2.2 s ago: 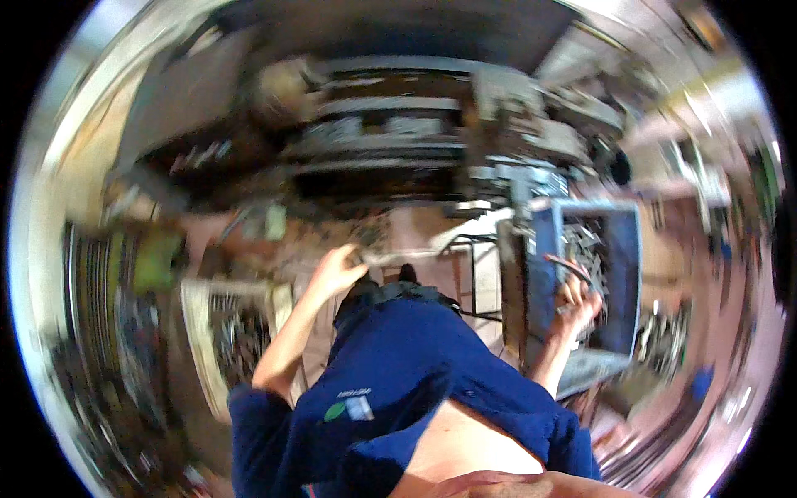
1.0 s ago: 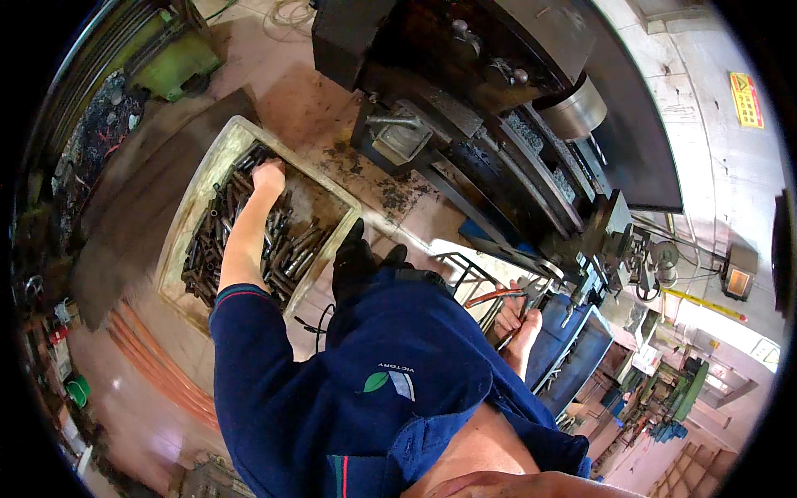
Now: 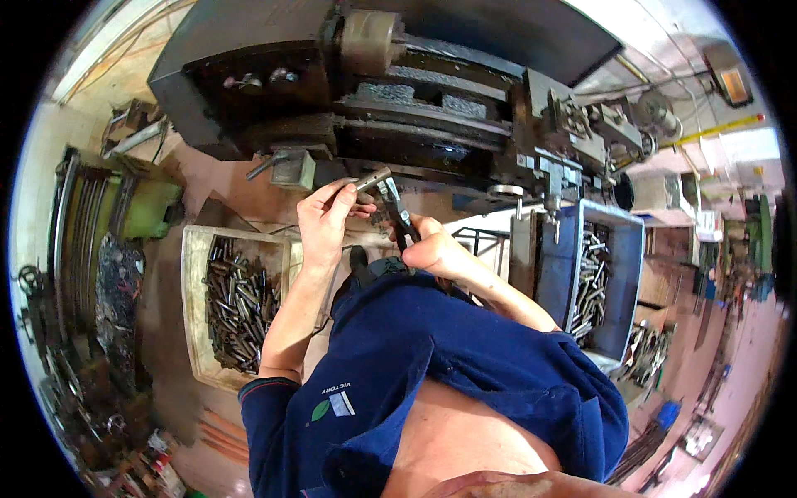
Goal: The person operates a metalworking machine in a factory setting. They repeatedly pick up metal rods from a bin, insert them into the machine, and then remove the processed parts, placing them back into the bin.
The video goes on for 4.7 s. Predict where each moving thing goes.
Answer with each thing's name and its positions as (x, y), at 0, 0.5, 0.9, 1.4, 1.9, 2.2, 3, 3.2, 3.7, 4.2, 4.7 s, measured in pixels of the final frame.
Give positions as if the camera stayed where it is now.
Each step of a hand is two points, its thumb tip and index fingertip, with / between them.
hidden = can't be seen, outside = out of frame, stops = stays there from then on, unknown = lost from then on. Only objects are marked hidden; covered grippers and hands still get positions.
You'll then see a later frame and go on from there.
red-handled pliers: (401, 218) (412, 214) (417, 206) (465, 145) (476, 112) (473, 102) (444, 91) (436, 92) (447, 95) (434, 88) (433, 89)
short metal rod: (369, 182) (396, 189) (402, 182) (467, 106) (471, 78) (469, 72) (440, 61) (428, 62) (443, 66) (427, 60) (423, 62)
left hand: (352, 185)/(361, 182) (380, 189)/(388, 188) (355, 179)/(365, 179) (446, 211)/(446, 177) (480, 168)/(478, 148) (476, 159)/(473, 147) (451, 151)/(449, 133) (444, 155)/(443, 130) (445, 158)/(448, 145) (441, 150)/(442, 136) (442, 152)/(444, 137)
right hand: (407, 252)/(406, 241) (408, 250)/(415, 234) (405, 236)/(408, 227) (450, 152)/(453, 143) (463, 121)/(465, 109) (461, 113)/(463, 104) (430, 103)/(436, 97) (425, 107)/(430, 104) (433, 108)/(441, 102) (423, 106)/(429, 99) (421, 106)/(428, 102)

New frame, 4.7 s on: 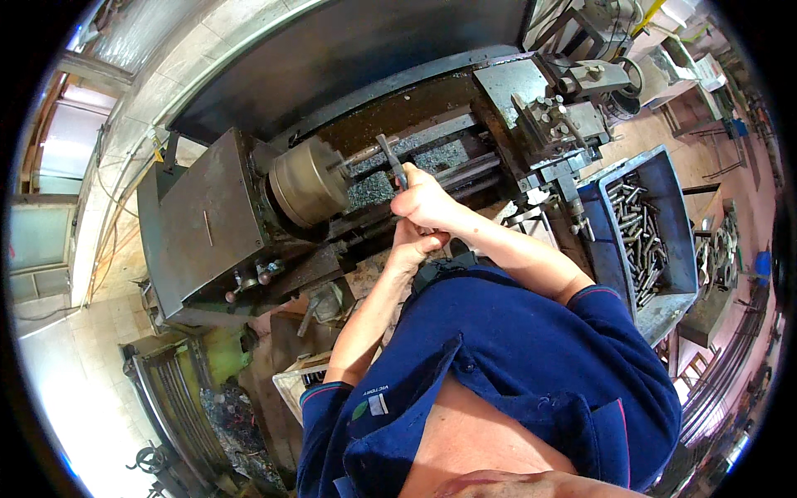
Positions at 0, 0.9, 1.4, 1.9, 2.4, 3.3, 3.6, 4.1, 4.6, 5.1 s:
red-handled pliers: (398, 173) (398, 173) (408, 170) (515, 225) (639, 269) (533, 270) (510, 284) (504, 295) (429, 321) (458, 317)
short metal rod: (371, 151) (369, 150) (390, 139) (521, 185) hidden hidden hidden hidden hidden hidden
short metal rod: hidden hidden hidden hidden hidden hidden hidden (300, 382) (361, 331) (419, 307)
left hand: (445, 242)/(438, 208) (447, 233)/(444, 215) (449, 234)/(449, 219) (501, 289)/(500, 241) (487, 275)/(482, 254) (326, 374)/(323, 371) (312, 367)/(306, 367) (304, 377)/(304, 380) (358, 347)/(352, 333) (421, 314)/(416, 301)
right hand: (399, 201)/(403, 185) (398, 197)/(399, 187) (406, 194)/(403, 180) (494, 248)/(504, 213) (633, 279)/(633, 261) (564, 278)/(523, 245) (523, 288)/(498, 263) (518, 295)/(498, 279) (465, 348)/(435, 336) (482, 350)/(465, 332)

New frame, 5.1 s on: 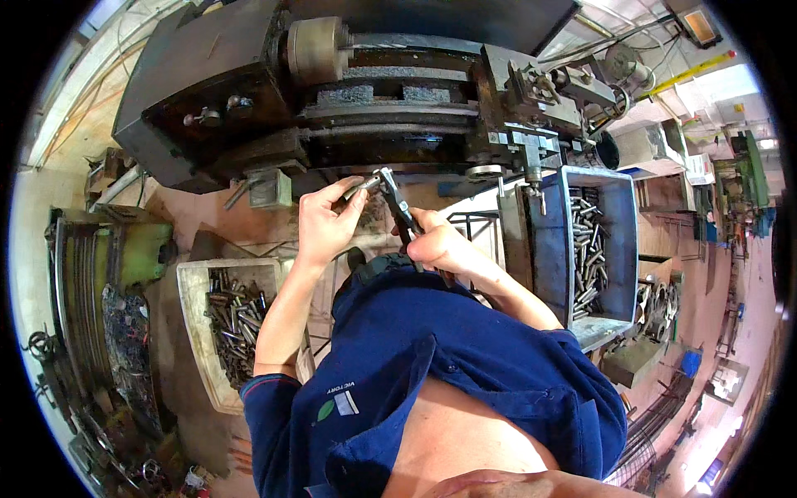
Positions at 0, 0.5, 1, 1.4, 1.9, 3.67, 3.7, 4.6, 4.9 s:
red-handled pliers: (400, 210) (399, 208) (400, 210) (406, 209) (418, 181) (391, 82) (390, 82) (410, 83) (408, 86)
short metal rod: (364, 187) (375, 186) (376, 188) (379, 189) (394, 160) (379, 56) (379, 56) (397, 56) (395, 58)
left hand: (363, 193)/(364, 180) (372, 193)/(373, 180) (508, 369)/(552, 341) (476, 445)/(518, 428) (399, 207)/(407, 184) (419, 144)/(414, 130) (417, 144)/(412, 131) (419, 150)/(420, 135) (422, 153)/(419, 138)
right hand: (416, 252)/(400, 237) (398, 246)/(398, 232) (386, 241)/(389, 228) (401, 241)/(399, 230) (403, 205)/(401, 200) (385, 101)/(390, 97) (382, 101)/(387, 98) (390, 99)/(394, 95) (394, 101)/(403, 99)

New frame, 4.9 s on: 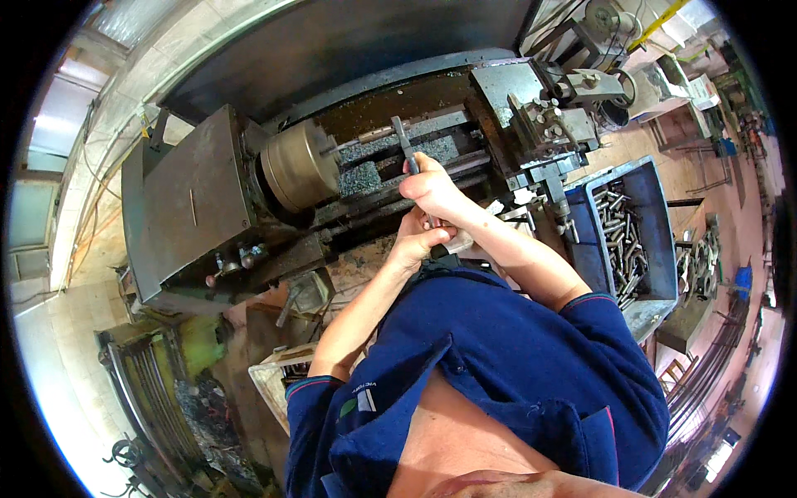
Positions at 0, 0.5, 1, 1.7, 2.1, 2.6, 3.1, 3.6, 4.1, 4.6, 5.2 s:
red-handled pliers: (410, 159) (408, 160) (411, 161) (492, 189) (542, 255) (623, 247) (522, 267) (509, 278) (481, 291) (430, 309) (456, 276)
short metal rod: (384, 132) (380, 130) (385, 129) (494, 152) (572, 235) hidden hidden hidden hidden hidden hidden
short metal rod: hidden hidden hidden hidden hidden hidden hidden hidden (299, 398) (383, 316) (428, 265)
left hand: (447, 236)/(438, 208) (447, 231)/(441, 209) (445, 227)/(440, 209) (487, 264)/(475, 219) (501, 301)/(501, 259) (422, 306)/(412, 310) (311, 369)/(306, 365) (312, 356)/(311, 352) (286, 393)/(289, 388) (363, 334)/(374, 324) (397, 290)/(406, 281)
right hand: (402, 184)/(409, 176) (403, 182)/(404, 175) (404, 183)/(406, 173) (475, 221)/(477, 197) (538, 265)/(536, 251) (645, 255)/(616, 224) (552, 263)/(513, 245) (528, 272)/(494, 263) (498, 285)/(473, 273) (455, 337)/(436, 324) (457, 307)/(458, 300)

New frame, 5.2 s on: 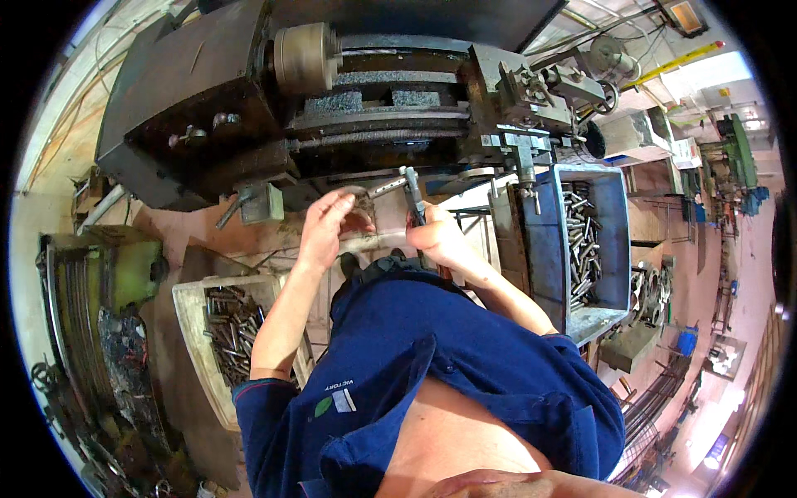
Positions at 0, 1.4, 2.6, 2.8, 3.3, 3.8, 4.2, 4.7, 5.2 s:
red-handled pliers: (416, 203) (421, 89) (389, 89) (388, 89) (388, 87) (396, 87) (404, 87) (404, 87) (433, 97)
short metal rod: (391, 186) (405, 64) (370, 62) (371, 61) (370, 60) (380, 62) (386, 58) (385, 58) (421, 63)
left hand: (354, 200)/(364, 198) (437, 148)/(433, 135) (403, 149)/(404, 149) (402, 148)/(403, 148) (402, 150)/(403, 149) (406, 148)/(405, 149) (418, 146)/(415, 146) (422, 145)/(419, 145) (440, 155)/(434, 146)
right hand: (411, 236)/(412, 232) (409, 108)/(411, 96) (378, 108)/(383, 102) (377, 108)/(381, 102) (378, 108)/(382, 103) (384, 106)/(389, 102) (391, 105)/(394, 103) (393, 103)/(396, 102) (420, 111)/(421, 102)

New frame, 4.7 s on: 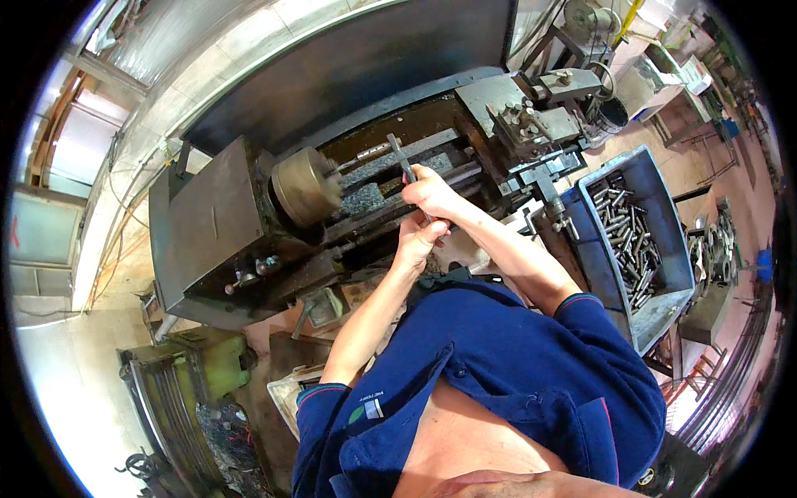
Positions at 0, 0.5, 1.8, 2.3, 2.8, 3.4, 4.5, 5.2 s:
red-handled pliers: (407, 171) (437, 170) (595, 242) (517, 267) (498, 276) (423, 310) (456, 246) (442, 165)
short metal rod: (379, 149) (413, 140) hidden hidden hidden hidden hidden hidden
short metal rod: hidden hidden hidden hidden (323, 378) (375, 310) (435, 211) (414, 139)
left hand: (444, 223)/(443, 218) (463, 227)/(457, 215) (410, 329)/(401, 319) (334, 371)/(331, 375) (326, 378)/(333, 380) (376, 324)/(365, 314) (465, 314)/(462, 289) (474, 224)/(462, 198)
right hand: (404, 192)/(407, 186) (432, 188)/(429, 178) (619, 243)/(586, 221) (540, 256)/(504, 246) (510, 274)/(486, 266) (444, 340)/(428, 322) (449, 260)/(447, 251) (437, 183)/(433, 171)

